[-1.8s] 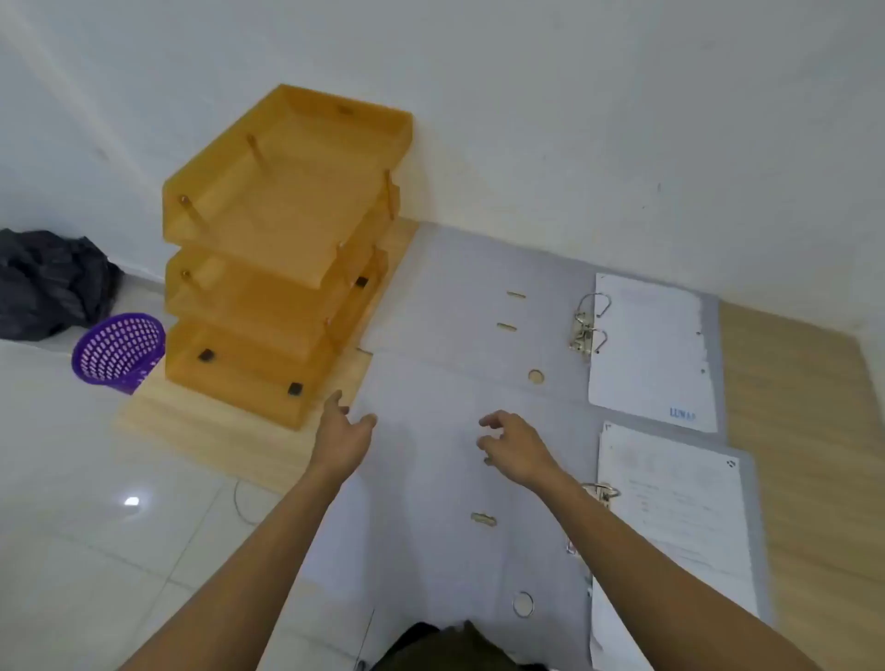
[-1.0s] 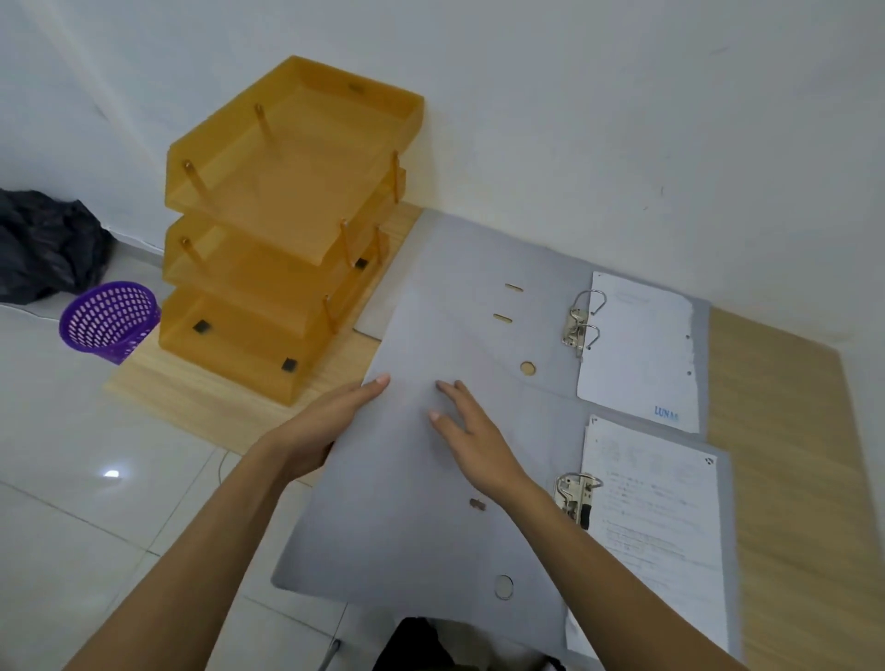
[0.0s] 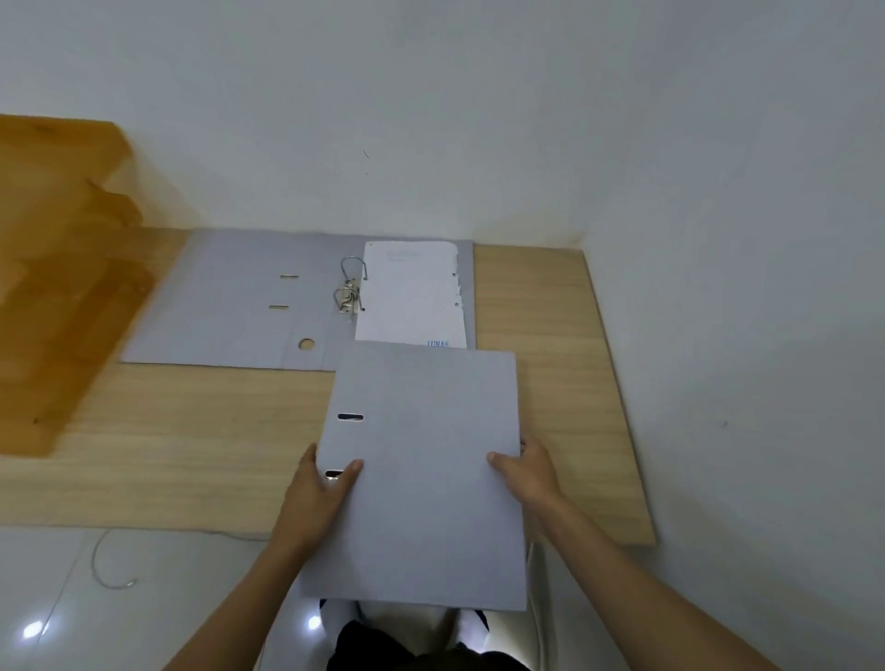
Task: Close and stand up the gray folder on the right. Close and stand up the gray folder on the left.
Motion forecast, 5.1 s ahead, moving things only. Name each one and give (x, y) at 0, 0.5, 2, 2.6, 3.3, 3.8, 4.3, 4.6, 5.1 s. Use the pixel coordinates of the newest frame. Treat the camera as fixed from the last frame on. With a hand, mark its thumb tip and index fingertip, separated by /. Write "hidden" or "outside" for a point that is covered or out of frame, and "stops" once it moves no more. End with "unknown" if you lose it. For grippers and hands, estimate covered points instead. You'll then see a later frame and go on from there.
gray lever arch folder: (422, 473) (418, 477) (554, 328) (590, 289) (615, 256) (614, 254) (626, 263) stops
left hand: (360, 460)/(334, 444) (368, 461)/(346, 453) (514, 361)/(522, 274) (601, 354)/(582, 280) (649, 302)/(614, 237) (629, 300)/(604, 259) (482, 316)/(484, 327) (376, 332)/(384, 340) (206, 362)/(222, 369)
right hand: (488, 459)/(497, 442) (427, 495)/(439, 430) (515, 355)/(558, 290) (620, 343)/(629, 321) (644, 308)/(635, 299) (637, 310)/(632, 303) (530, 325)/(524, 320) (437, 328)/(432, 324) (282, 343)/(285, 339)

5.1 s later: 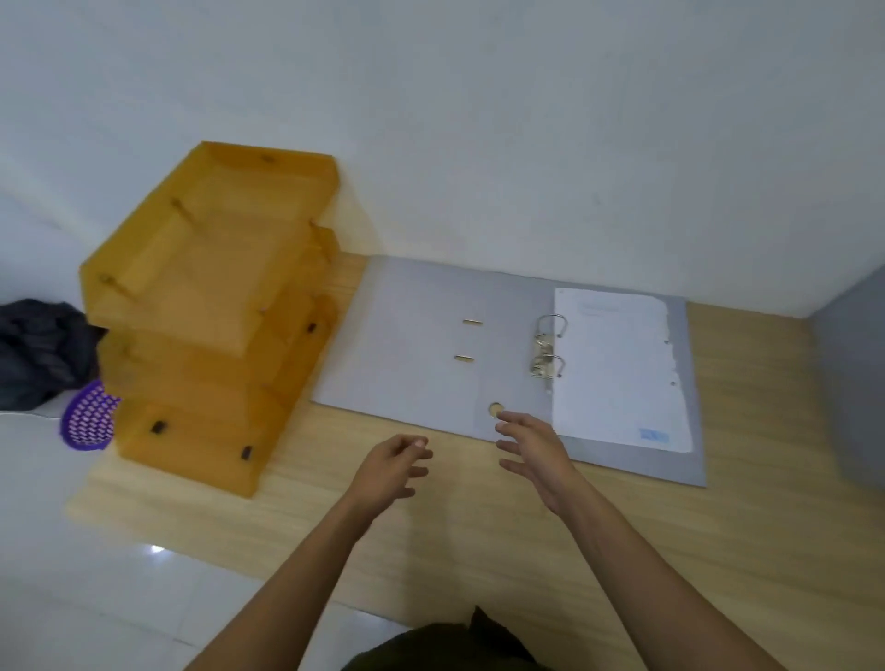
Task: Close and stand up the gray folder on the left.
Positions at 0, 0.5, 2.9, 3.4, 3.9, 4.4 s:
gray lever arch folder: (512, 362) (512, 362) (544, 424) (576, 439) (570, 444) (588, 430)
left hand: (419, 441)/(426, 444) (368, 407)/(372, 406) (526, 406)/(495, 373) (550, 462)/(494, 405) (546, 470)/(521, 435) (561, 388)/(582, 406)
right hand: (497, 426)/(493, 417) (403, 360)/(415, 341) (570, 385)/(569, 350) (632, 460)/(687, 407) (590, 490)/(609, 424) (628, 410)/(648, 401)

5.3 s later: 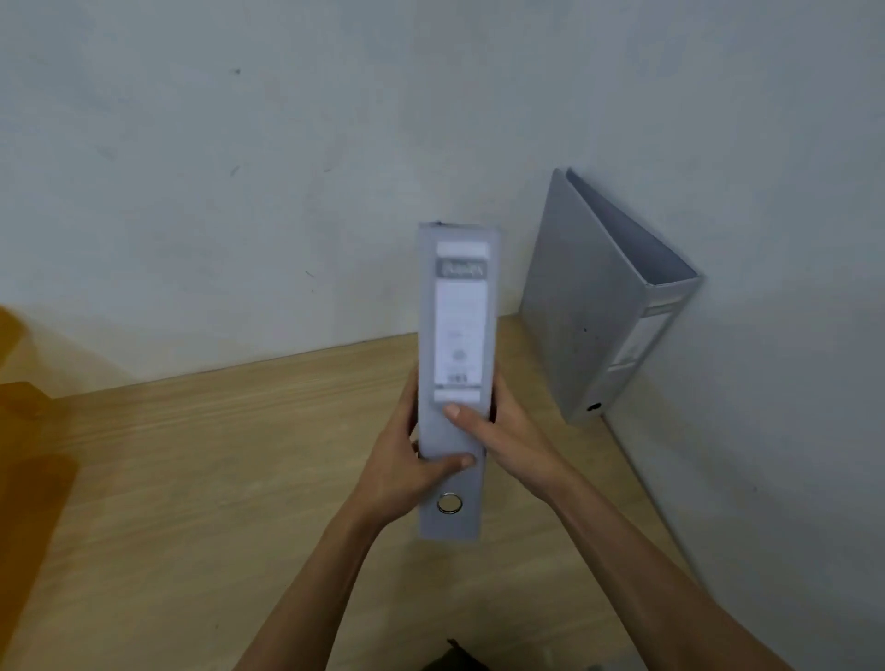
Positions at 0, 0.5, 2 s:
gray lever arch folder: (456, 380) (547, 369) (567, 301)
left hand: (468, 458)/(434, 371) (547, 464)/(510, 373) (574, 377)/(534, 319)
right hand: (446, 405)/(462, 351) (553, 449)/(560, 413) (595, 355)/(610, 363)

